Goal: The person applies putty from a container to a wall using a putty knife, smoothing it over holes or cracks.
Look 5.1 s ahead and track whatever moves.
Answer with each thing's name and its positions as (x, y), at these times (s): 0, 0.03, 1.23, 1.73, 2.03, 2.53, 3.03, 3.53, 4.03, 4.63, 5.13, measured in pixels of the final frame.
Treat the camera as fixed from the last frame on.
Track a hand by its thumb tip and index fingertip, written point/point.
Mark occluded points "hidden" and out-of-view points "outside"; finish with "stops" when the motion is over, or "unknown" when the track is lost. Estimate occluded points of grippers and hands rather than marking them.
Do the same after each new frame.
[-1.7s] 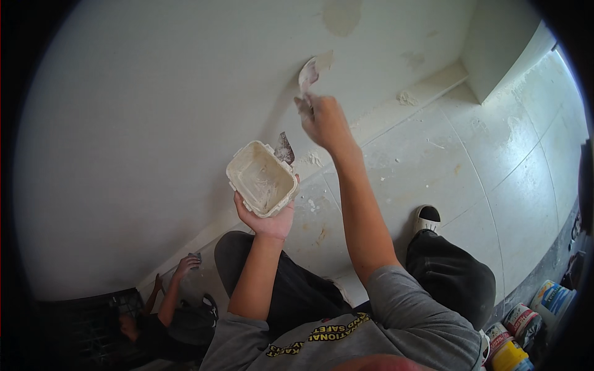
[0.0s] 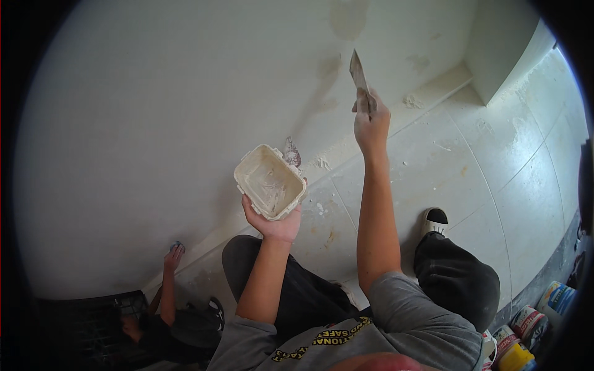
wide red putty knife: (358, 74) (357, 73) (306, 92) (297, 84) (350, 82) (357, 74) (353, 74) (361, 76) (359, 73) (337, 64) (356, 74)
right hand: (348, 95)/(348, 85) (349, 93)/(350, 84) (307, 115)/(305, 106) (308, 113)/(300, 93) (340, 105)/(338, 87) (351, 96)/(349, 80) (342, 102)/(344, 83) (352, 102)/(351, 88) (349, 100)/(347, 92) (332, 98)/(332, 85) (351, 99)/(352, 79)

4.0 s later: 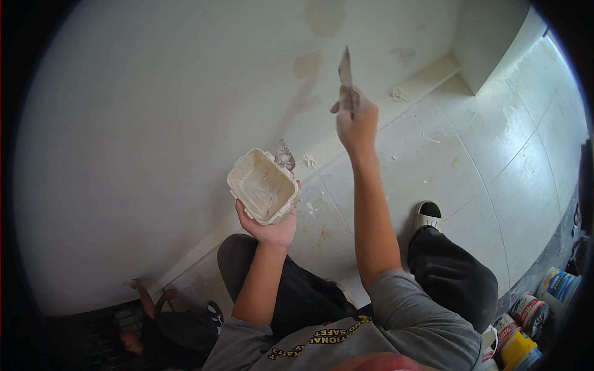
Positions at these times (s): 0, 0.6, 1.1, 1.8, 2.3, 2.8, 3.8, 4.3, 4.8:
wide red putty knife: (346, 71) (324, 63) (343, 73) (313, 70) (334, 71) (321, 101) (339, 66) (303, 124) (317, 118)
right hand: (337, 99)/(334, 91) (320, 98)/(319, 84) (339, 98)/(339, 78) (315, 98)/(312, 79) (331, 95)/(331, 93) (322, 124)/(324, 127) (342, 90)/(346, 88) (311, 136)/(317, 135) (347, 115)/(337, 135)

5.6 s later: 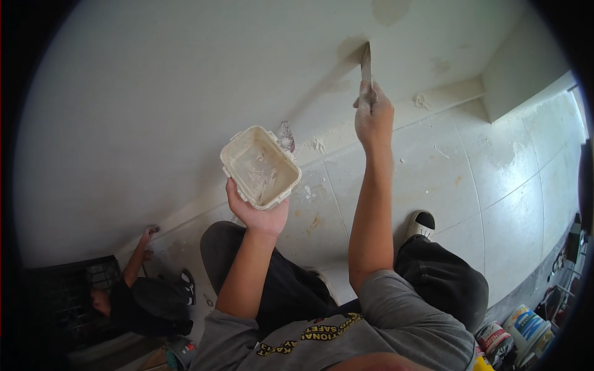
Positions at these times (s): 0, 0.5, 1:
wide red putty knife: (367, 68) (328, 76) (377, 89)
right hand: (362, 86)/(364, 77) (323, 99)/(325, 105) (371, 98)/(363, 109)

